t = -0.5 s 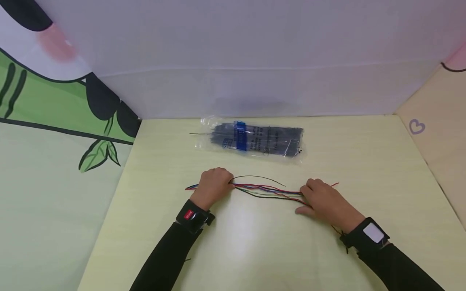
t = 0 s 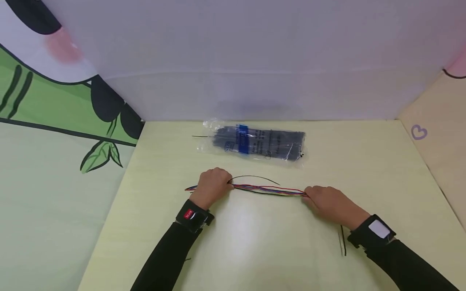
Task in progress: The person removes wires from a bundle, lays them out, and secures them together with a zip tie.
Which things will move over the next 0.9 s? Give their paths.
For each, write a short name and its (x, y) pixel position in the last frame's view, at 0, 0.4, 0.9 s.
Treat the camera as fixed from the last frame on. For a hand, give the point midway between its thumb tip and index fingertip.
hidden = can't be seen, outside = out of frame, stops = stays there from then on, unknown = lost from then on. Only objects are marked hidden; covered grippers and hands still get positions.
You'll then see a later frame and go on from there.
bundle of colored wires: (261, 189) (259, 189) (262, 179)
right hand: (300, 200) (300, 198) (305, 181)

